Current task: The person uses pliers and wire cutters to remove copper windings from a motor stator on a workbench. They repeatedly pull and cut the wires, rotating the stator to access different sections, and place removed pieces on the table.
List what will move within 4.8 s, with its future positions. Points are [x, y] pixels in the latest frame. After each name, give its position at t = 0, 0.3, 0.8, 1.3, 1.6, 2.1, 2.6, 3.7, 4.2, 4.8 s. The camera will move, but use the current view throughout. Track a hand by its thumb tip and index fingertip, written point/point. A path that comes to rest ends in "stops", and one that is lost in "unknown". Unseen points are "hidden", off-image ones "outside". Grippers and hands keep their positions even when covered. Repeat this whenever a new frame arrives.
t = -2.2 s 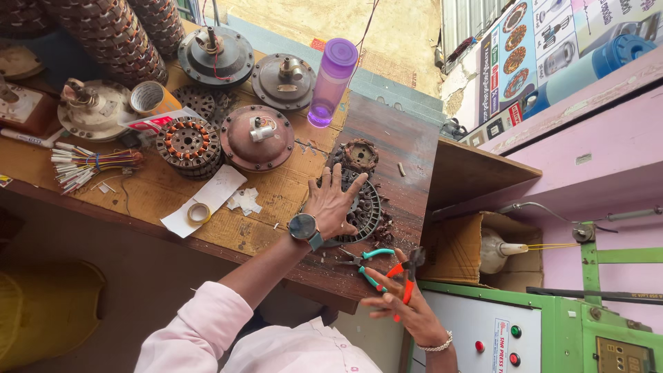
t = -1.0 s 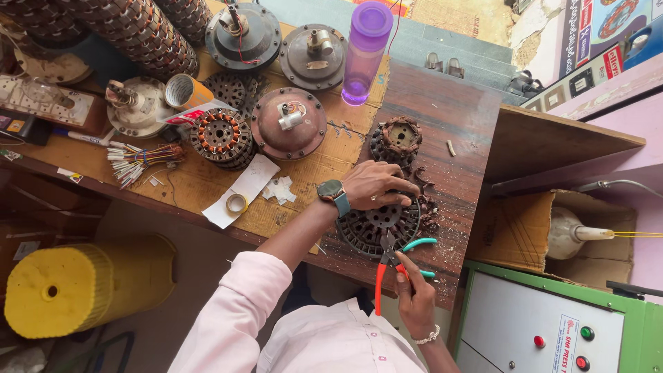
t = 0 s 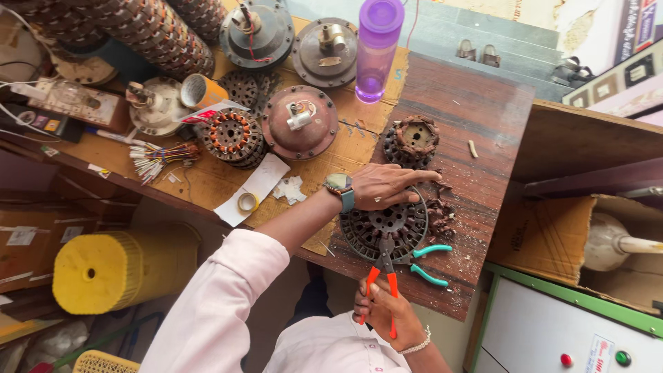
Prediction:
orange-handled wire cutters: [383, 276] [383, 280] [418, 291] [479, 287] [460, 281] [391, 264] [395, 265] [389, 266] [389, 262] [430, 293]
large dark slotted motor stator: [383, 223] [384, 226] [377, 237] [368, 228] [368, 228] [382, 224] [385, 225] [370, 215] stops
left hand: [415, 203]/[434, 174] [419, 204]/[440, 175] [417, 218]/[432, 178] [432, 317]/[448, 277] [405, 287]/[420, 268] [396, 196]/[390, 176] [400, 199]/[410, 187] [379, 342]/[383, 332] [322, 284]/[323, 286] [397, 344]/[399, 340]
right hand: [373, 287]/[365, 294] [369, 288]/[372, 296] [412, 297]/[408, 290] [467, 288]/[448, 284] [475, 313]/[485, 283] [413, 284]/[410, 262] [413, 278]/[425, 262] [401, 275]/[379, 267] [376, 274]/[373, 279] [429, 302]/[413, 301]

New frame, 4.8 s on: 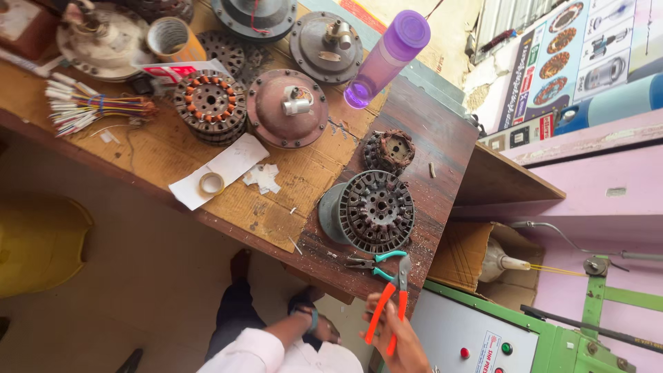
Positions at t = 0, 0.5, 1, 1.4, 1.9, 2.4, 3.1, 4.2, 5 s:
orange-handled wire cutters: [395, 294] [458, 337] [438, 288] [448, 280] [389, 267] [370, 268] [371, 269] [386, 266] [385, 273]
large dark slotted motor stator: [376, 211] [376, 211] [376, 211] [376, 211] [381, 218] [366, 229] [365, 229] [366, 224] [367, 222]
left hand: [342, 345]/[340, 342] [279, 342]/[279, 326] [350, 290]/[355, 284] [437, 314]/[442, 281] [407, 231]/[404, 214] [393, 209]/[402, 198] [398, 210]/[399, 192] [332, 237]/[347, 230] [385, 187]/[388, 176]
right hand: [394, 303]/[376, 302] [437, 333]/[431, 322] [425, 310]/[431, 271] [454, 292]/[439, 275] [414, 288]/[404, 271] [398, 270]/[401, 254] [396, 271]/[380, 263] [399, 276]/[391, 265] [401, 285]/[397, 261]

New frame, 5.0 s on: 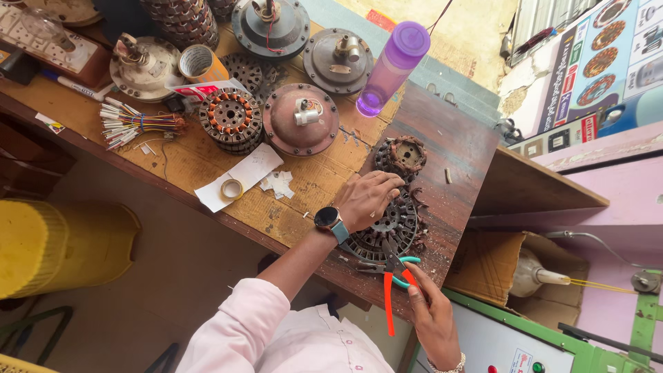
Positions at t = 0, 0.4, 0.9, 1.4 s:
orange-handled wire cutters: [396, 275] [395, 281] [373, 278] [368, 266]
left hand: [396, 191]/[401, 181] [404, 197]/[411, 189] [407, 198]/[414, 192] [413, 195]/[420, 192]
right hand: [410, 287]/[408, 263] [415, 296]/[404, 275] [381, 288]/[386, 276] [356, 275]/[348, 279]

